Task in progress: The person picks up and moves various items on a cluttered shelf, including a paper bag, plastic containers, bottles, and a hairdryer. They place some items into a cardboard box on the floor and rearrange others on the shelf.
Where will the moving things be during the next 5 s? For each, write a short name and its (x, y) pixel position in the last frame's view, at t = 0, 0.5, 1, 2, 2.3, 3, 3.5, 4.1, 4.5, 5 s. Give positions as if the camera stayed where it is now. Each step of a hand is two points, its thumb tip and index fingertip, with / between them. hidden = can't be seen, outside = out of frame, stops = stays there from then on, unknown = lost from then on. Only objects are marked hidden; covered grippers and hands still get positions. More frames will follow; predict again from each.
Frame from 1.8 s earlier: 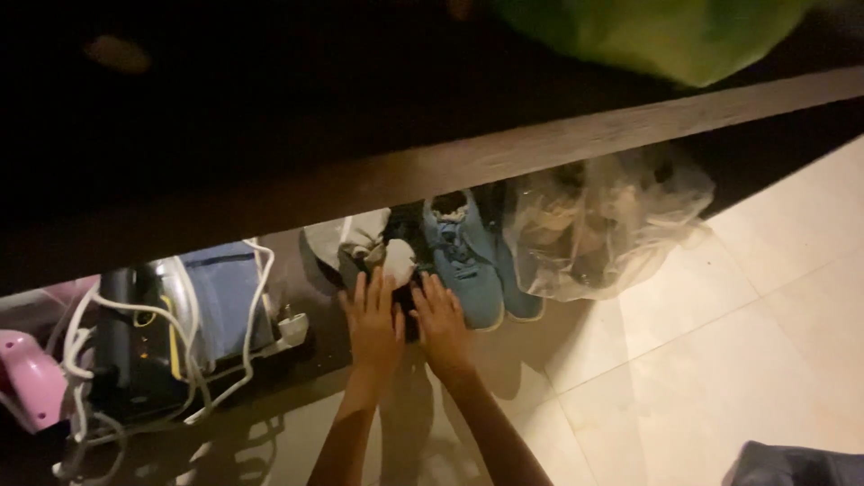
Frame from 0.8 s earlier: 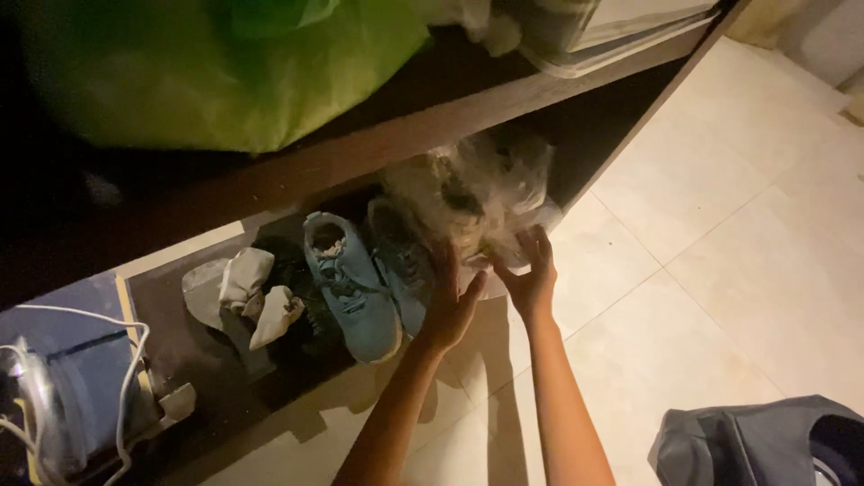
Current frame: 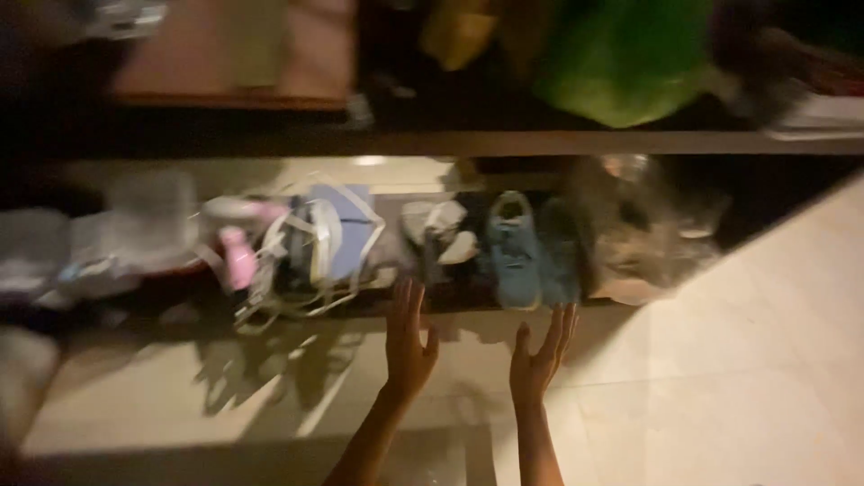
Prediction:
left hand: (431, 322)/(421, 288) (213, 434)/(167, 399) (160, 455)/(95, 419) outside outside unknown
right hand: (525, 324)/(559, 306) (327, 394)/(346, 360) (233, 408)/(244, 367) outside outside (264, 181)/outside unknown

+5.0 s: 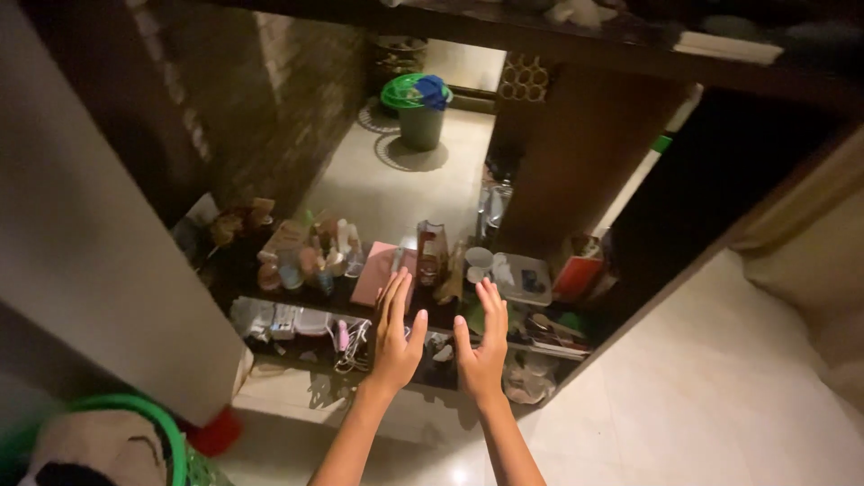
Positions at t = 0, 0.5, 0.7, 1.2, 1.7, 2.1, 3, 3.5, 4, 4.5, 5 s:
crumpled white tissue wad: (581, 11) (581, 11) (581, 11) (581, 11) (580, 5) (545, 9) outside outside (512, 139) (579, 285) (679, 411)
left hand: (420, 312)/(409, 277) (491, 258)/(493, 234) (515, 198)/(519, 175) (560, 98)/(569, 74) (560, 3)/outside outside (394, 6)/outside outside (517, 130)/(527, 114) (587, 268)/(603, 260) (690, 391)/(708, 388)
right hand: (460, 318)/(477, 286) (524, 286)/(536, 261) (549, 232)/(557, 208) (585, 103)/(582, 87) (570, 8)/outside (537, 4)/outside outside outside (515, 142)/(526, 122) (577, 286)/(601, 275) (674, 404)/(708, 410)

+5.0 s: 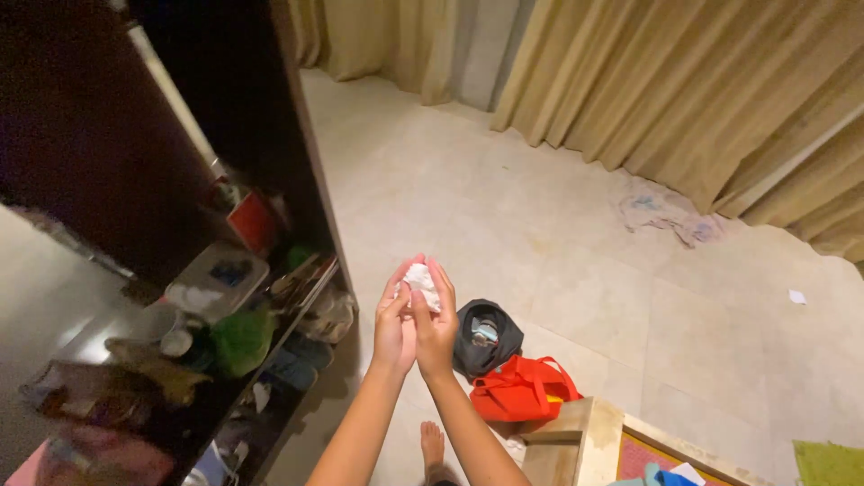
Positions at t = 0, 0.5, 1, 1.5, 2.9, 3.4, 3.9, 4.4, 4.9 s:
crumpled white tissue wad: (421, 285) (499, 114) outside outside outside outside outside outside outside
left hand: (414, 278)/(415, 251) (486, 140)/(482, 129) (459, 38)/(456, 34) outside unknown
right hand: (416, 293)/(432, 266) (488, 151)/(501, 139) (470, 32)/(469, 27) outside outside outside outside outside (101, 20)/(106, 22)

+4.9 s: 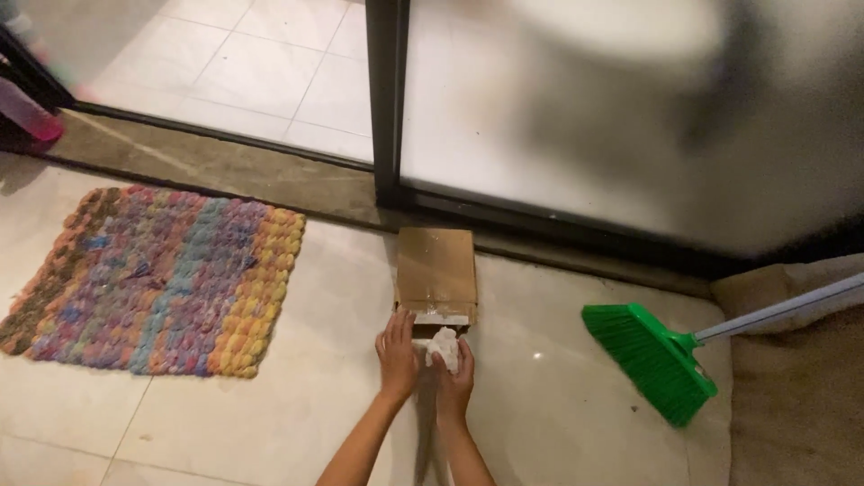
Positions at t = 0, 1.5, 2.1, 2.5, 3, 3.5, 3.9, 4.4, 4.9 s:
crumpled white tissue wad: (444, 348) (436, 260) (436, 260) hidden hidden hidden hidden hidden hidden
small cardboard box: (436, 279) (436, 289) (425, 254) (425, 254) hidden hidden hidden hidden hidden
left hand: (408, 349)/(415, 314) (378, 292)/(391, 290) (387, 287)/(391, 305) unknown
right hand: (436, 354)/(459, 339) (477, 282)/(485, 281) (464, 291)/(449, 308) unknown

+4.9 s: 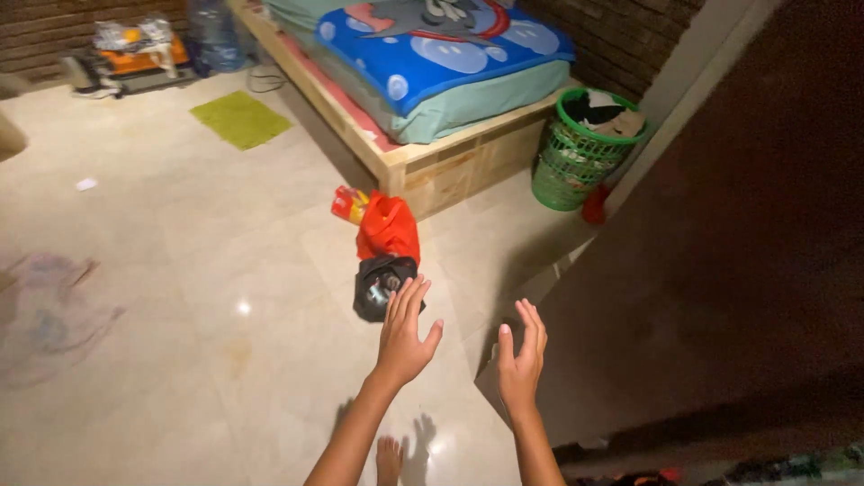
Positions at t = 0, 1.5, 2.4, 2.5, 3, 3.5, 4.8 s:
left hand: (439, 324)/(429, 285) (731, 27)/(749, 13) outside outside outside outside outside
right hand: (508, 329)/(518, 305) (734, 37)/(749, 32) outside outside outside outside outside

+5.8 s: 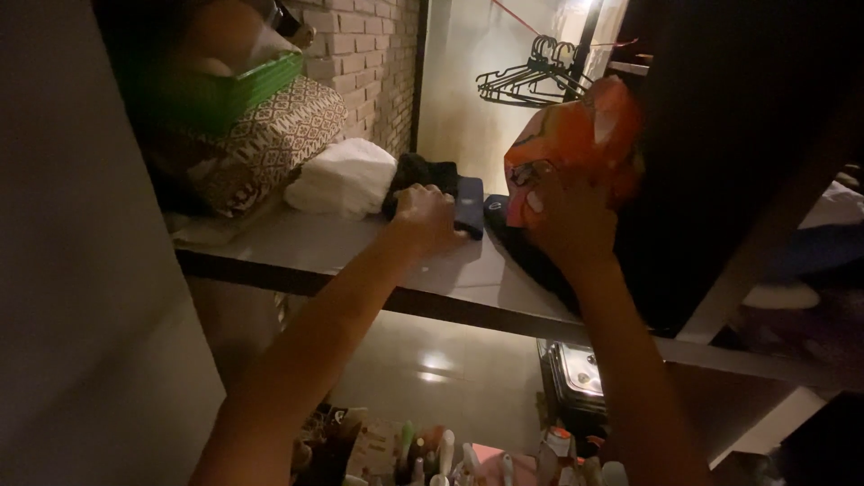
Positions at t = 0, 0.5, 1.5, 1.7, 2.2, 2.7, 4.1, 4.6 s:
small black folded cloth: (439, 193) (416, 213) (416, 213) (416, 213) (416, 213) (416, 213) (416, 213) hidden
orange plastic package: (576, 151) (555, 117) (435, 128) stops
dark navy garment: (547, 257) (547, 257) (560, 258) (565, 259) (562, 235) (539, 229) (588, 243) (588, 243)
left hand: (466, 234)/(443, 208) (461, 137)/(447, 150) (521, 192)/(500, 157) (583, 315)/(562, 236) (540, 247)/(549, 225) (505, 252)/(526, 222) (837, 251)/outside (817, 275)/(820, 201)
right hand: (520, 198)/(546, 173) (512, 163)/(519, 134) (578, 239)/(579, 227) (577, 260)/(582, 242) (586, 254)/(579, 217) (555, 267)/(550, 233) outside outside

